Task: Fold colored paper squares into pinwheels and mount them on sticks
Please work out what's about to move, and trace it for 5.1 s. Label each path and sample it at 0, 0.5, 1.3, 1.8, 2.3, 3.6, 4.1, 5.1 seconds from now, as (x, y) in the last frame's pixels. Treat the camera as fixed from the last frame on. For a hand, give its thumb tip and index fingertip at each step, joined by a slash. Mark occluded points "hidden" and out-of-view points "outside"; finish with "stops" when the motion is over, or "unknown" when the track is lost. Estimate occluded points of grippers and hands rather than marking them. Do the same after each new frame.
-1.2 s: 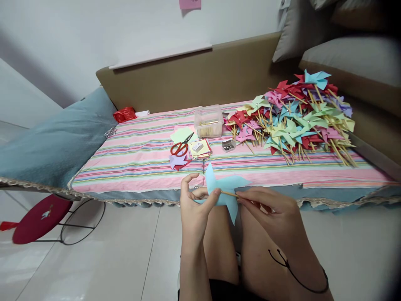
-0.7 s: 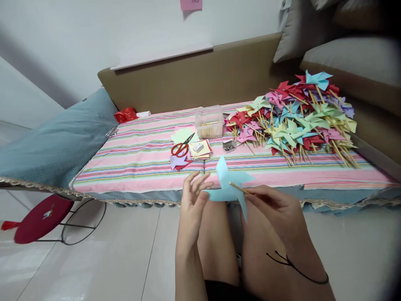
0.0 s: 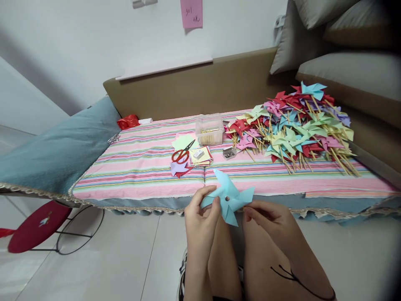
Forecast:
light blue paper pinwheel on a stick: (227, 199) (228, 201) (225, 201) (225, 201) (236, 184) (214, 181) (206, 181) (313, 129)
left hand: (219, 197)/(217, 188) (222, 198)/(221, 195) (221, 197)/(220, 191) (221, 197)/(222, 192) (229, 197)/(221, 187) (223, 191)/(218, 187) (216, 189)/(211, 186) (245, 180)/(238, 179)
right hand: (246, 207)/(244, 215) (246, 209)/(242, 216) (245, 210)/(241, 218) (245, 209)/(241, 213) (248, 197)/(246, 201) (235, 204)/(232, 204) (235, 213)/(233, 215) (322, 158)/(319, 164)

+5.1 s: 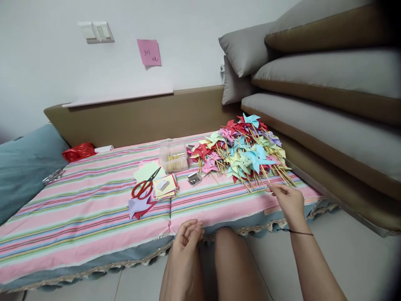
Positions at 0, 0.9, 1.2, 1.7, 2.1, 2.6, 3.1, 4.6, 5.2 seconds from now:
pale yellow paper square: (165, 186) (165, 186) (165, 186) (165, 186) (165, 186) (168, 188) (163, 189) (199, 206) (193, 241)
small white packet: (164, 185) (164, 185) (164, 185) (164, 185) (164, 185) (163, 186) (143, 190) (164, 187) (164, 187)
left hand: (202, 225)/(197, 222) (196, 211)/(192, 213) (193, 214)/(191, 214) (159, 230)/(161, 228) (157, 207)/(159, 204) (162, 189)/(163, 186) (144, 190)/(143, 188) (168, 186)/(177, 189) (166, 243)/(168, 222)
right hand: (269, 184)/(268, 188) (257, 165)/(259, 173) (257, 181)/(260, 192) (202, 203)/(201, 205) (174, 194)/(171, 192) (172, 195)/(169, 194) (172, 191)/(171, 196) (207, 213)/(209, 209) (207, 248)/(204, 250)

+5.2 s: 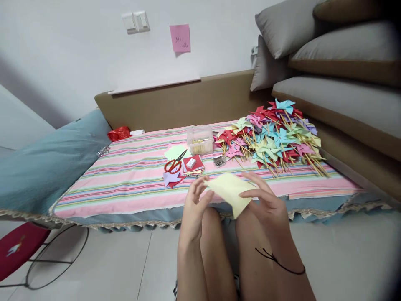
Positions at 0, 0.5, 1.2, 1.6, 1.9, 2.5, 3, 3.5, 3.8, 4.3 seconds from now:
pale yellow paper square: (231, 191) (223, 211) (221, 199) (221, 203) (221, 202) (223, 202) (223, 204) (222, 201) stops
left hand: (211, 188)/(208, 179) (220, 211)/(217, 203) (206, 194)/(213, 191) (218, 202)/(217, 195) (219, 202)/(217, 196) (225, 204)/(222, 196) (223, 202)/(217, 196) (221, 199)/(216, 194) (221, 198)/(215, 191) (224, 201)/(206, 190)
right hand: (243, 197)/(240, 198) (238, 211)/(234, 216) (240, 206)/(232, 201) (238, 211)/(232, 206) (237, 204)/(235, 206) (229, 202)/(233, 202) (228, 204)/(232, 204) (228, 201)/(241, 180) stops

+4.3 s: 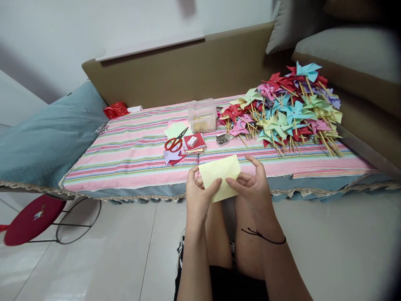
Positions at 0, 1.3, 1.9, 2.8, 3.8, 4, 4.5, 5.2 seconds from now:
pale yellow paper square: (222, 177) (222, 205) (224, 202) (225, 206) (225, 203) (226, 200) (225, 185) (224, 186)
left hand: (223, 178)/(205, 167) (216, 181)/(211, 172) (221, 187)/(217, 175) (226, 198)/(221, 186) (225, 193)/(218, 180) (224, 189)/(214, 176) (228, 179)/(209, 167) (227, 179)/(207, 168)
right hand: (228, 178)/(245, 156) (225, 200)/(226, 171) (227, 196)/(230, 169) (229, 201)/(228, 171) (226, 196)/(229, 170) (227, 193)/(231, 170) (229, 181)/(242, 161) (228, 182)/(241, 160)

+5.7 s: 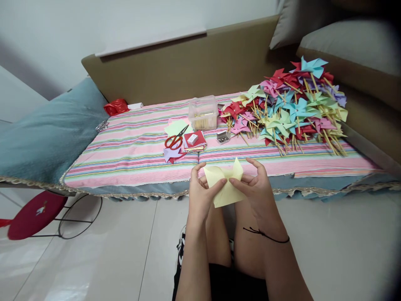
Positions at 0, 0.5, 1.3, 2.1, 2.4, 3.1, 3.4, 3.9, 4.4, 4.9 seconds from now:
left hand: (228, 178)/(207, 164) (226, 178)/(206, 167) (214, 174)/(210, 172) (227, 177)/(215, 175) (228, 178)/(215, 175) (221, 177)/(224, 175) (223, 181)/(230, 177) (225, 182)/(233, 177) (226, 177)/(224, 176) (229, 177)/(229, 175)

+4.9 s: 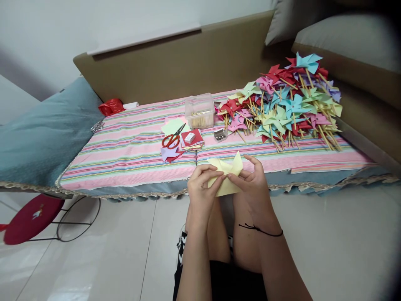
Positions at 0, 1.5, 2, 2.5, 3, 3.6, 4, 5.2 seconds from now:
pale yellow paper square: (227, 176) (225, 178) (224, 179) (225, 180) (224, 180) (222, 180) (222, 180) (204, 171)
left hand: (225, 175)/(226, 172) (221, 175)/(203, 171) (223, 176)/(202, 171) (225, 179)/(202, 172) (225, 179)/(203, 170) (221, 176)/(199, 171) (222, 177)/(200, 170) (200, 170)/(187, 171)
right hand: (228, 173)/(243, 156) (228, 175)/(242, 157) (226, 176)/(240, 157) (228, 176)/(240, 157) (228, 176)/(239, 157) (225, 176)/(237, 156) (225, 177)/(237, 157) (225, 183)/(217, 169)

